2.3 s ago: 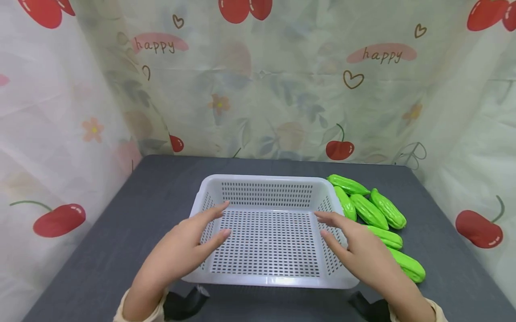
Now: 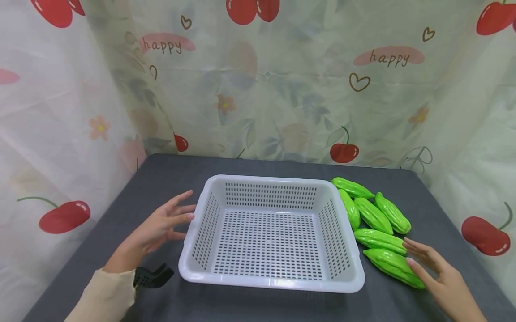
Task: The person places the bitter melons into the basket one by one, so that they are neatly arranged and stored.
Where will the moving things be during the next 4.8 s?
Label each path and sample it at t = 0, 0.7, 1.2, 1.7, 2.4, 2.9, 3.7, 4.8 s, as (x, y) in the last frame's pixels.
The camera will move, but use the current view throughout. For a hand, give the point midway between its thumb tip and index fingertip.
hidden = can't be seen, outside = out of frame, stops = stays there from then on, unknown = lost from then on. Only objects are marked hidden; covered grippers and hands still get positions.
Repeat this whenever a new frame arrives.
green bitter melon: (395, 267) (395, 267) (395, 267) (397, 266) (398, 266) (398, 266) (404, 264) (405, 215)
right hand: (397, 245) (397, 254) (397, 258) (397, 259) (397, 263) (397, 265) (404, 258) (411, 208)

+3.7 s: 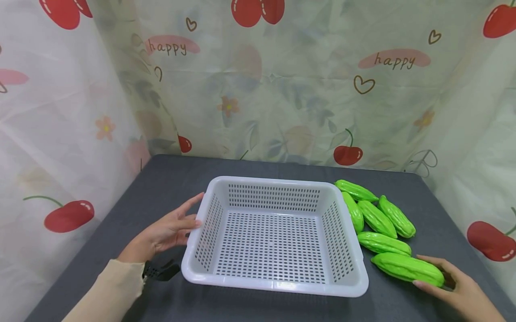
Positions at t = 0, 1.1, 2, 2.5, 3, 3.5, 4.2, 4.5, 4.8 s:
green bitter melon: (409, 269) (411, 220) (329, 177) (280, 190) (258, 211) (252, 225) (249, 228) (247, 230) (245, 231)
right hand: (409, 262) (417, 213) (342, 159) (291, 171) (265, 190) (257, 202) (256, 207) (254, 209) (252, 209)

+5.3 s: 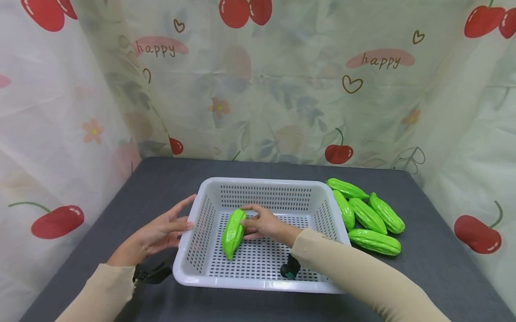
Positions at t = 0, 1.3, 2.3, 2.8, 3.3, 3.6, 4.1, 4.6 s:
green bitter melon: (234, 233) (222, 231) stops
right hand: (241, 213) (232, 211) (231, 212) (238, 213) (257, 192) (281, 174) (341, 166) (381, 193)

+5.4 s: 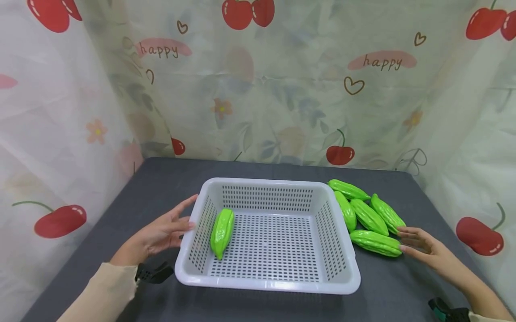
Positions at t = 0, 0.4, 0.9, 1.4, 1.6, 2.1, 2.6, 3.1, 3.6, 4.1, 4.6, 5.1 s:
green bitter melon: (377, 242) (377, 242) (377, 242) (376, 242) (376, 242) (378, 243) (381, 233) (380, 217) (379, 192) (347, 184) (302, 190) (274, 202)
right hand: (394, 234) (389, 238) (385, 242) (383, 244) (383, 245) (386, 244) (390, 228) (391, 211) (391, 187) (356, 172) (308, 174) (277, 184)

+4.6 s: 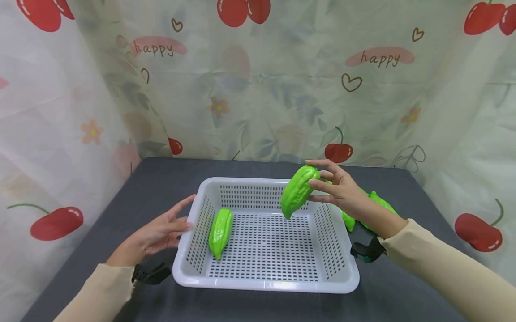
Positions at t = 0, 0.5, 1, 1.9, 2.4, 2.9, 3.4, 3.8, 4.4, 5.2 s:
green bitter melon: (299, 190) (271, 202) (251, 226) (247, 229) (243, 232) (240, 232) stops
right hand: (305, 173) (275, 183) (254, 203) (249, 209) (247, 211) stops

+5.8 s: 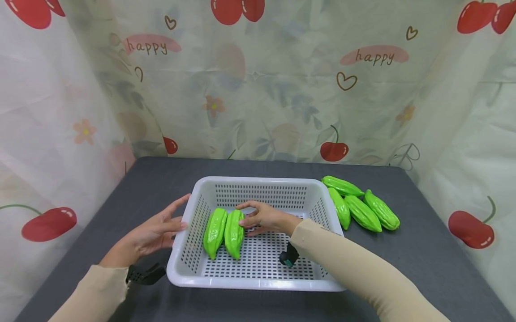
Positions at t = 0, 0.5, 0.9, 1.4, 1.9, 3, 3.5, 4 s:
right hand: (238, 213) (239, 213) (239, 213) (239, 213) (239, 213) (245, 202) (250, 193) (276, 184)

